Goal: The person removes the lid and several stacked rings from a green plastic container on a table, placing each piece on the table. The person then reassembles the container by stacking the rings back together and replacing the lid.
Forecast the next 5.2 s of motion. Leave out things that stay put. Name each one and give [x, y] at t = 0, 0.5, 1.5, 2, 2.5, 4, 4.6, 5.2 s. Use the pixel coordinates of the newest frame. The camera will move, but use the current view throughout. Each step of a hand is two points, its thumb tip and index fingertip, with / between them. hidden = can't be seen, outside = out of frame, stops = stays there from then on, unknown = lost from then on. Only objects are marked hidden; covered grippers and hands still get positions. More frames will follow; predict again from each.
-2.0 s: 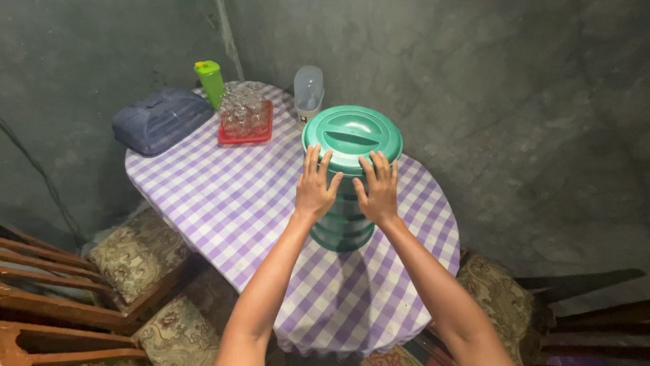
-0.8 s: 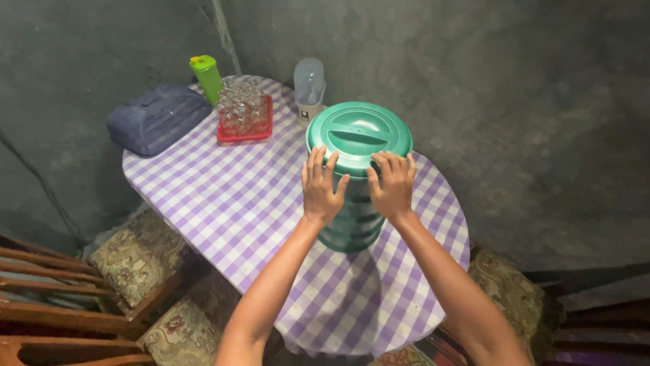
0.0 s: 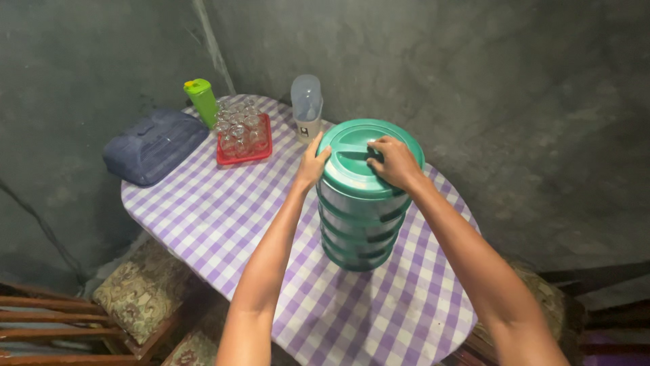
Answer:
green round lid: [369, 156] [368, 155] [363, 167] [360, 162] [364, 155] [376, 147] [366, 147] [235, 206]
left hand: [334, 140]/[324, 123] [330, 147]/[316, 130] [320, 163]/[304, 149] [314, 146]/[300, 138] [322, 150]/[312, 141] [329, 138]/[327, 123] [321, 171]/[310, 140] [197, 235]/[191, 206]
right hand: [369, 161]/[368, 145] [368, 157]/[364, 144] [367, 135]/[356, 122] [378, 133]/[376, 119] [399, 136]/[406, 129] [420, 142]/[422, 140] [408, 128]/[417, 111] [263, 187]/[271, 159]

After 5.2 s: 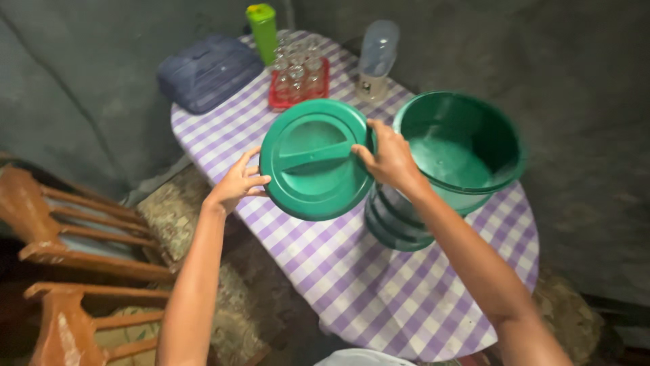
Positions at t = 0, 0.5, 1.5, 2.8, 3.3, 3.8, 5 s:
green round lid: [317, 159] [296, 215] [306, 239] [320, 249] [330, 251] stops
green plastic ring: [460, 141] [460, 141] [460, 141] [460, 141] [460, 141] [460, 141] [444, 139]
left hand: [269, 179]/[264, 148] [267, 240]/[256, 217] [287, 257]/[272, 232] [290, 256]/[281, 251] [358, 174]/[352, 161] [372, 157]/[369, 145] [373, 177]/[368, 163]
right hand: [350, 145]/[366, 115] [322, 205]/[334, 184] [332, 237]/[339, 214] [343, 248]/[348, 229] [479, 190]/[480, 195] [471, 170]/[474, 178] [386, 162]/[392, 152]

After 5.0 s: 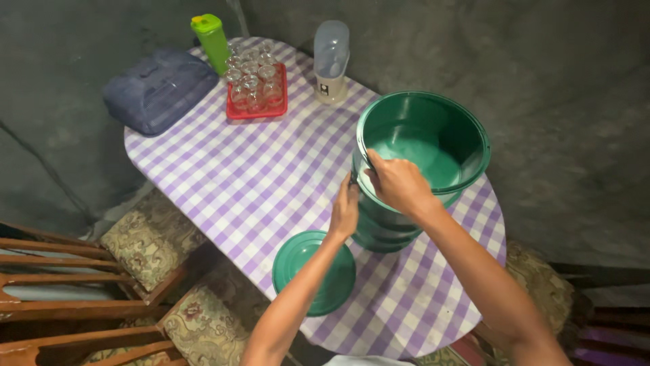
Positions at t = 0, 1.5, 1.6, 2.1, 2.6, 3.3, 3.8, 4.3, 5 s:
green plastic ring: [424, 142] [437, 141] [435, 141] [435, 136] [439, 144] [435, 134] [429, 134] stops
green tiered plastic container: [408, 181] [408, 181] [408, 181] [408, 181] [425, 183] [418, 178] [416, 178] stops
left hand: [355, 185]/[348, 171] [390, 175]/[365, 144] [388, 175]/[366, 145] [387, 174]/[365, 145] [388, 177]/[366, 147] [365, 160]/[355, 131] [377, 173]/[350, 136] [393, 183]/[347, 129] [401, 187]/[351, 133]
right hand: [368, 173]/[372, 161] [382, 177]/[396, 168] [381, 176]/[395, 169] [382, 168]/[395, 168] [375, 156]/[395, 158] [406, 181]/[400, 164] [387, 178]/[390, 163] [372, 169]/[387, 167] [374, 162]/[390, 165]

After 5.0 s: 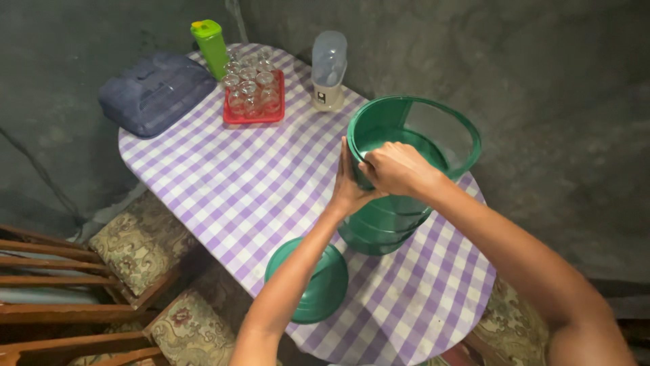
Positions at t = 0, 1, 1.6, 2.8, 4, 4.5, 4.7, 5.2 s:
green plastic ring: [414, 141] [411, 153] [414, 158] [413, 162] [434, 160] [439, 151] [441, 146] [440, 151]
green tiered plastic container: [398, 185] [396, 195] [399, 198] [400, 198] [414, 199] stops
left hand: [388, 193]/[341, 138] [367, 207]/[334, 151] [385, 212]/[340, 147] [380, 221]/[338, 159] [413, 226]/[366, 165] [414, 222]/[368, 166] [414, 221]/[368, 165] [413, 226]/[366, 165]
right hand: [362, 167]/[378, 171] [400, 213]/[393, 194] [369, 202]/[378, 193] [353, 189]/[363, 179] [390, 206]/[389, 182] [390, 201]/[400, 187] [390, 203]/[402, 189] [397, 185]/[394, 169]

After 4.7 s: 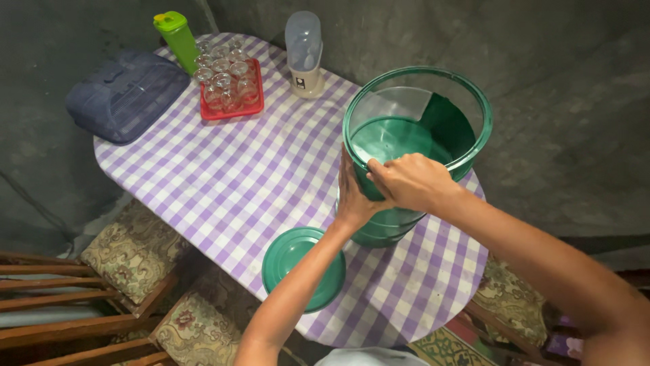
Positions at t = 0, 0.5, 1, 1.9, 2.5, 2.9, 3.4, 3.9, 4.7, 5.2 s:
green plastic ring: [417, 121] [415, 127] [352, 95] [226, 203] [245, 224] [237, 212] [274, 181] [284, 185] [282, 178] [283, 180]
left hand: [399, 199]/[347, 149] [398, 205]/[345, 149] [270, 166]/[279, 142] [187, 239]/[189, 229] [225, 254]/[223, 255] [224, 244]/[219, 241] [264, 208]/[254, 204] [276, 209]/[269, 204] [277, 205]/[274, 197] [325, 180]/[317, 159]
right hand: [372, 185]/[383, 170] [376, 166]/[373, 150] [337, 189]/[324, 167] [286, 210]/[290, 190] [283, 231]/[286, 217] [273, 222]/[277, 203] [293, 218]/[301, 187] [291, 230]/[298, 200] [295, 236]/[295, 207] [342, 180]/[343, 165]

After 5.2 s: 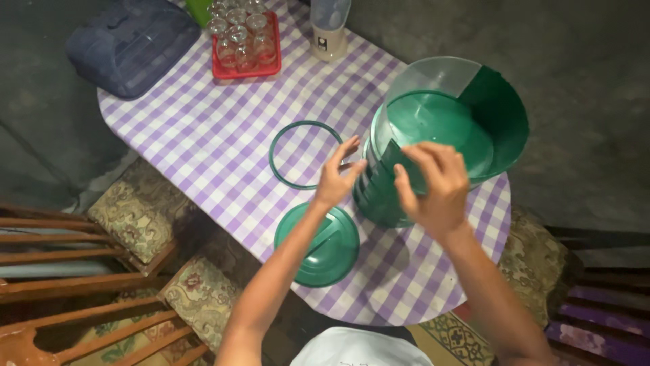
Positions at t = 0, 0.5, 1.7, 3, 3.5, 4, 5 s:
green tiered plastic container: [432, 153] [430, 157] [429, 165] [440, 167] stops
clear curved plastic panel: [429, 77] [429, 77] [389, 171] [398, 171] [390, 168] [389, 166] [401, 149]
left hand: [363, 162]/[356, 137] [369, 150]/[365, 132] [388, 135]/[379, 113] [414, 158]/[376, 140] [369, 148]/[367, 123] [361, 139]/[363, 129] [371, 135]/[370, 115]
right hand: [400, 170]/[406, 153] [417, 186]/[411, 168] [440, 208]/[428, 194] [455, 204]/[451, 195] [424, 199]/[427, 190] [428, 198]/[438, 194] [421, 173]/[435, 170]

